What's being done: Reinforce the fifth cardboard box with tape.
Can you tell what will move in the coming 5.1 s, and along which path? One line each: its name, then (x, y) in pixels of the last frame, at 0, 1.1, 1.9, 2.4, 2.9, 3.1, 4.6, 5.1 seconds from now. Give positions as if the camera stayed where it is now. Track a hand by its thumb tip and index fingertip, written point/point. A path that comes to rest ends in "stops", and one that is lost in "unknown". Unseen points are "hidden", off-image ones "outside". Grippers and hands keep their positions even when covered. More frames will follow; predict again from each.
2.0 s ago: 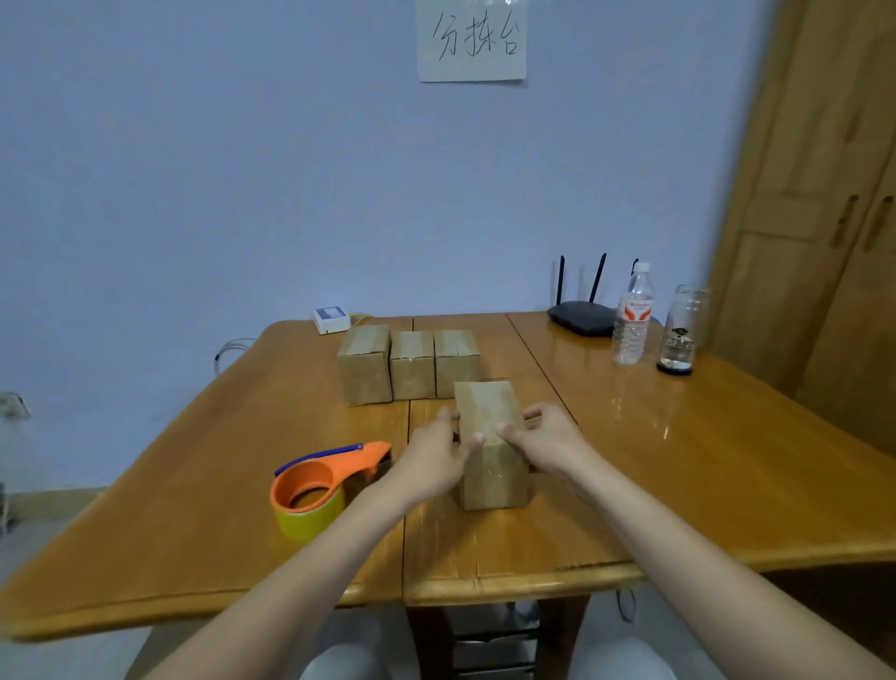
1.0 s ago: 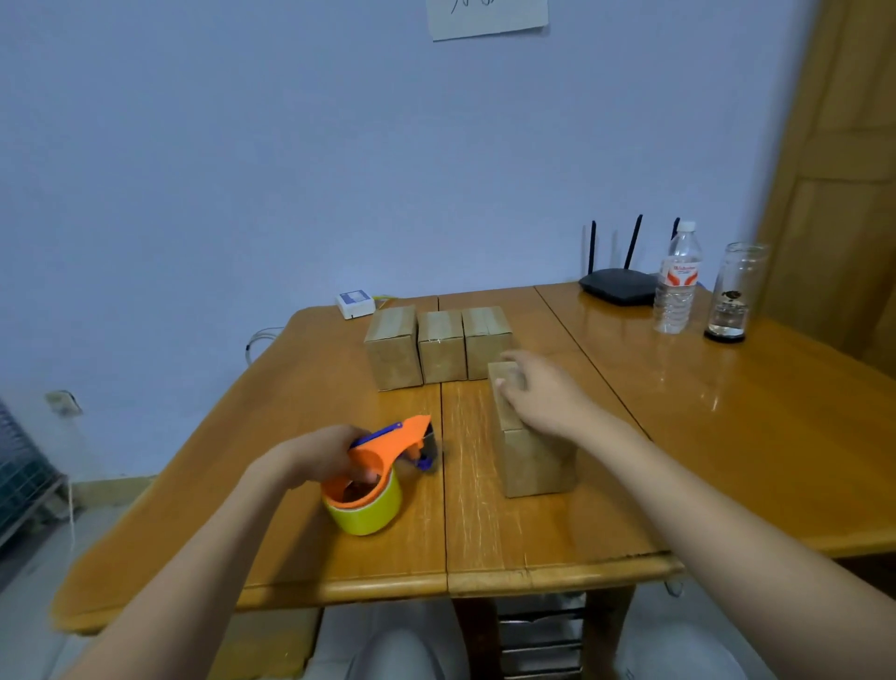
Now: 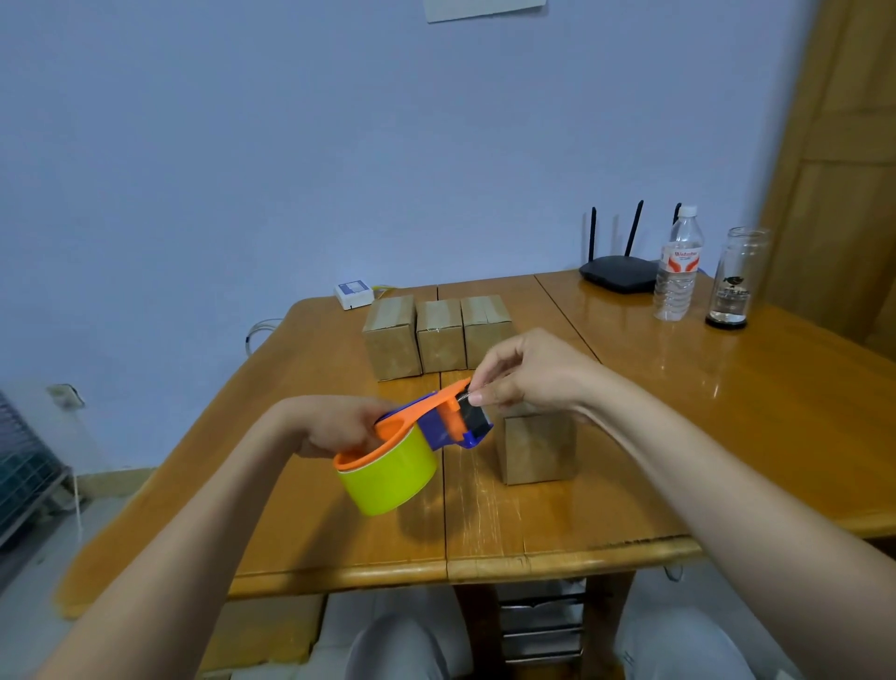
orange and blue tape dispenser with yellow tape roll: (405, 443) (375, 445) (407, 420) (426, 412) (445, 418) (440, 423) hidden (420, 444)
left hand: (392, 460)/(417, 443) (355, 465)/(392, 446) (374, 394)/(404, 386) (379, 386)/(414, 369) (402, 409)/(429, 390) (399, 410)/(422, 395) unknown
right hand: (473, 399)/(474, 392) (522, 377)/(528, 378) (560, 381)/(553, 396) (572, 403)/(571, 401) (589, 402)/(589, 403) (599, 401)/(599, 403) (589, 417)/(610, 413) (544, 366)/(536, 356)

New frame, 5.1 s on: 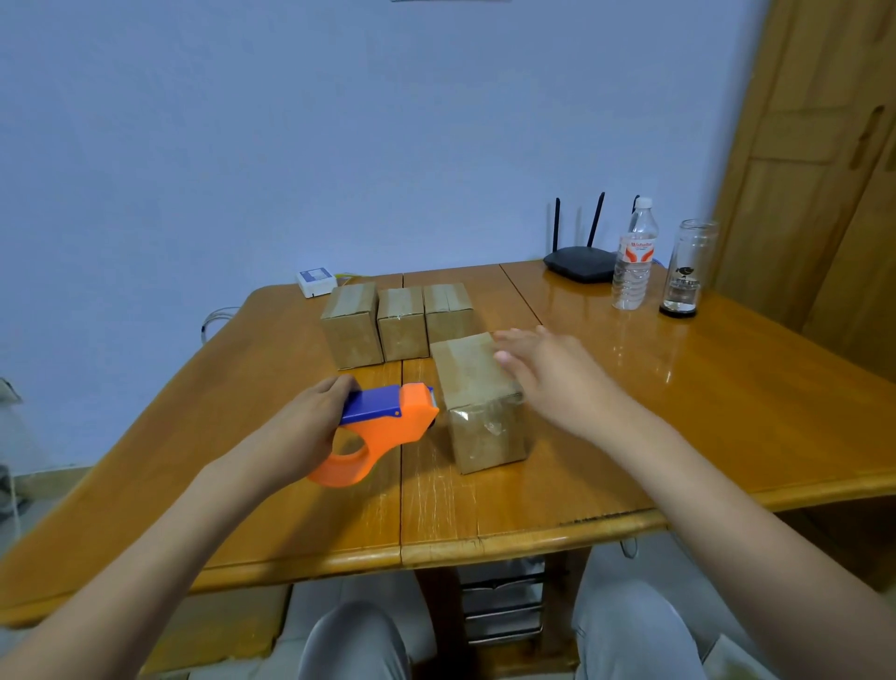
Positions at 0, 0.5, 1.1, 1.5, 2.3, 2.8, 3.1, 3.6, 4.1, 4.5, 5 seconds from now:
orange and blue tape dispenser with yellow tape roll: (372, 430) (362, 424) (346, 430) (341, 426) (357, 431) (341, 442) (333, 447) (321, 455) stops
left hand: (344, 418)/(363, 401) (336, 419)/(353, 396) (323, 423)/(338, 402) (323, 415)/(335, 394) (346, 398)/(379, 376) unknown
right hand: (499, 351)/(492, 342) (455, 442)/(457, 368) (448, 446)/(446, 367) (448, 446)/(437, 372) (446, 445)/(436, 379) (442, 448)/(435, 378) (444, 448)/(436, 378) (452, 387)/(440, 365) (535, 366)/(528, 382) (518, 400)/(516, 407) (514, 407)/(512, 411)

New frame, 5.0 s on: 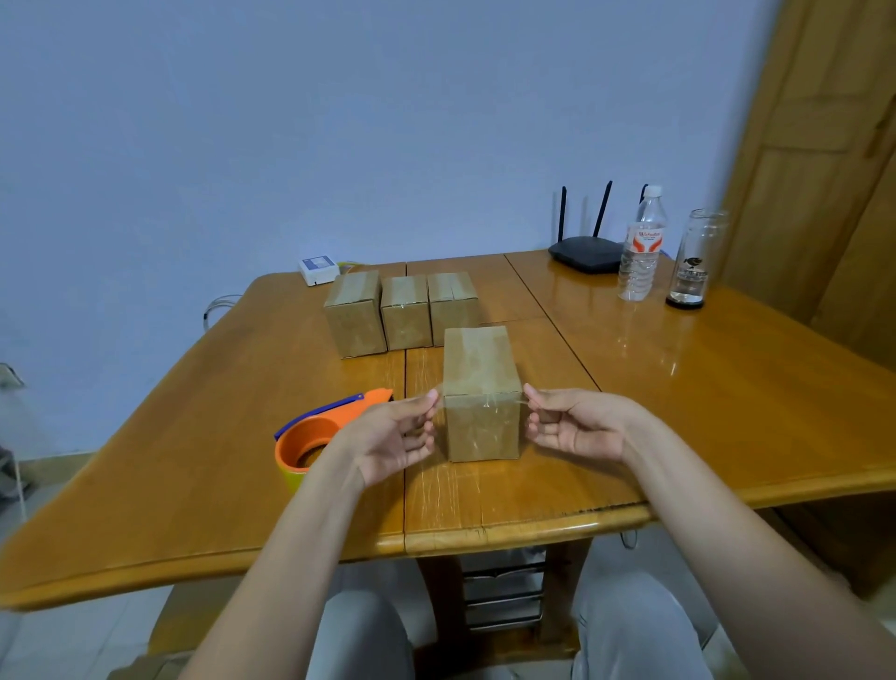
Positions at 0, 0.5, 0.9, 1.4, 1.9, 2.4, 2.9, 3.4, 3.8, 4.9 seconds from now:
left hand: (445, 399)/(447, 407) (450, 410)/(450, 414) (448, 409)/(449, 412) (450, 407)/(449, 423) (428, 406)/(423, 386) (449, 410)/(452, 380) (462, 411)/(455, 388) (457, 399)/(455, 391) (463, 406)/(453, 392) (477, 406)/(450, 393)
right hand: (520, 396)/(517, 400) (524, 400)/(520, 399) (527, 404)/(521, 405) (517, 412)/(509, 410) (546, 391)/(534, 360) (522, 407)/(508, 373) (517, 411)/(510, 377) (515, 405)/(509, 378) (512, 408)/(510, 378) (500, 398)/(506, 381)

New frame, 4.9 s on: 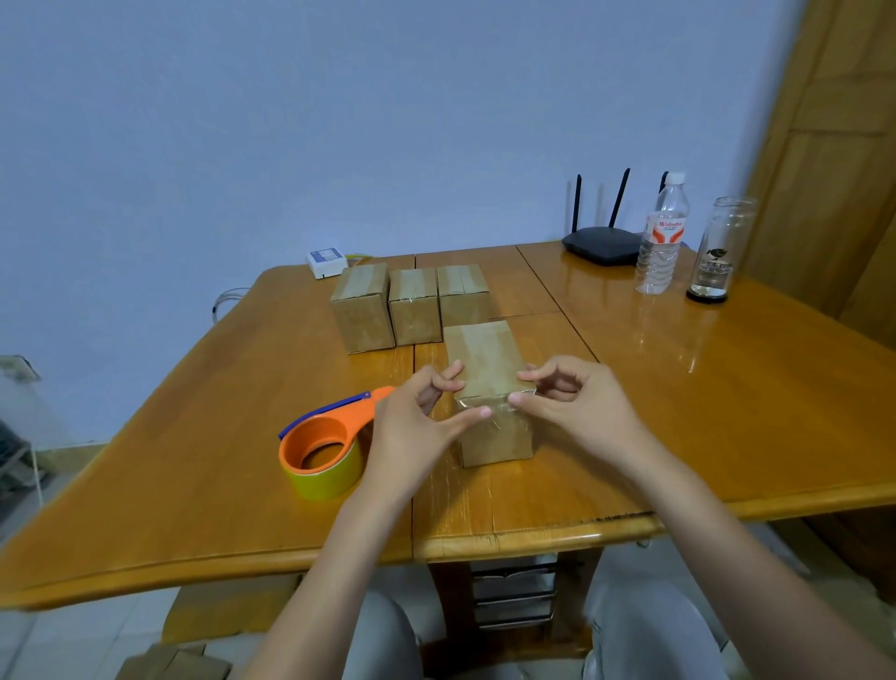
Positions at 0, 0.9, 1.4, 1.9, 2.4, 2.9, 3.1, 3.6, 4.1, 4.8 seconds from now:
brown cardboard box: (490, 394) (491, 394) (490, 394) (491, 394) (490, 394) (489, 396) (490, 394) (492, 392) (492, 393) (509, 415)
left hand: (488, 408)/(460, 394) (492, 400)/(456, 393) (463, 391)/(452, 403) (467, 389)/(454, 404) (485, 396)/(458, 399) (455, 421)/(452, 425) (465, 423)/(449, 369) (487, 414)/(467, 372) (502, 416)/(466, 382) (509, 437)/(483, 367)
right hand: (513, 400)/(520, 381) (505, 401)/(524, 389) (522, 393)/(524, 394) (509, 379)/(523, 391) (496, 391)/(514, 358) (520, 421)/(508, 367) (525, 418)/(510, 366) (522, 428)/(509, 369) (513, 419)/(510, 373) (503, 357)/(504, 303)

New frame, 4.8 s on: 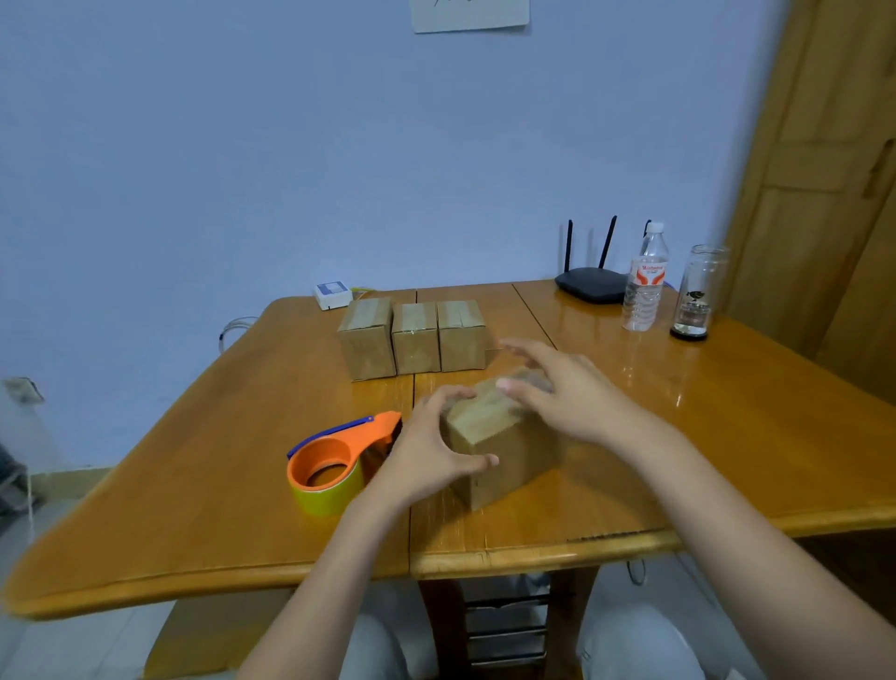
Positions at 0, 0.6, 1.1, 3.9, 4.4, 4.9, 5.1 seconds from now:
orange and blue tape dispenser with yellow tape roll: (340, 460) (340, 460) (340, 460) hidden hidden (343, 429) (344, 419)
left hand: (500, 458)/(478, 394) (490, 451)/(470, 369) (494, 461)/(466, 363) unknown
right hand: (495, 384)/(497, 336) (513, 460)/(505, 377) (508, 458)/(510, 377) (429, 379)/(450, 381) (467, 369)/(485, 373) (508, 378)/(518, 385) (519, 382)/(510, 383)

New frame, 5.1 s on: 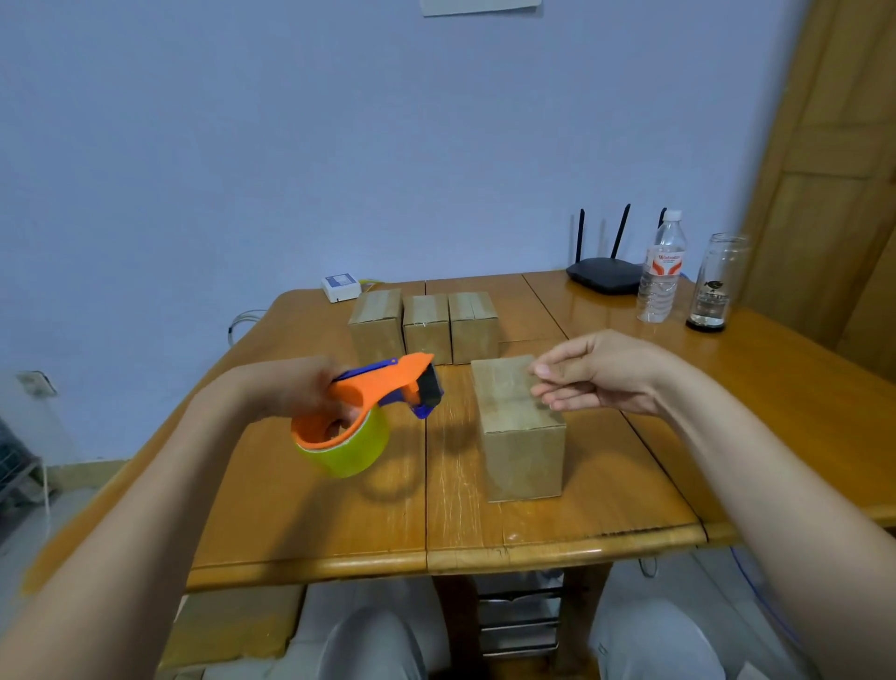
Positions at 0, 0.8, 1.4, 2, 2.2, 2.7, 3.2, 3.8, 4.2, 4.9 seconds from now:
orange and blue tape dispenser with yellow tape roll: (360, 414) (401, 428) (406, 438) (390, 448) (398, 446) (414, 443) (388, 442) (380, 451) (383, 436) (364, 446)
left hand: (355, 412)/(359, 409) (364, 417)/(396, 396) (362, 431)/(398, 416) (340, 437)/(385, 416) (350, 446)/(391, 419) (368, 447)/(406, 420) (336, 443)/(377, 417) (344, 421)/(392, 406) (369, 388)/(407, 380) (325, 437)/(345, 440)
right hand: (539, 376)/(528, 376) (578, 413)/(578, 405) (579, 422)/(579, 424) (603, 434)/(604, 438) (586, 352)/(569, 359) (484, 387)/(491, 359) (489, 387)/(493, 360) (458, 391)/(477, 360) (463, 390)/(474, 361) (468, 396)/(472, 365)

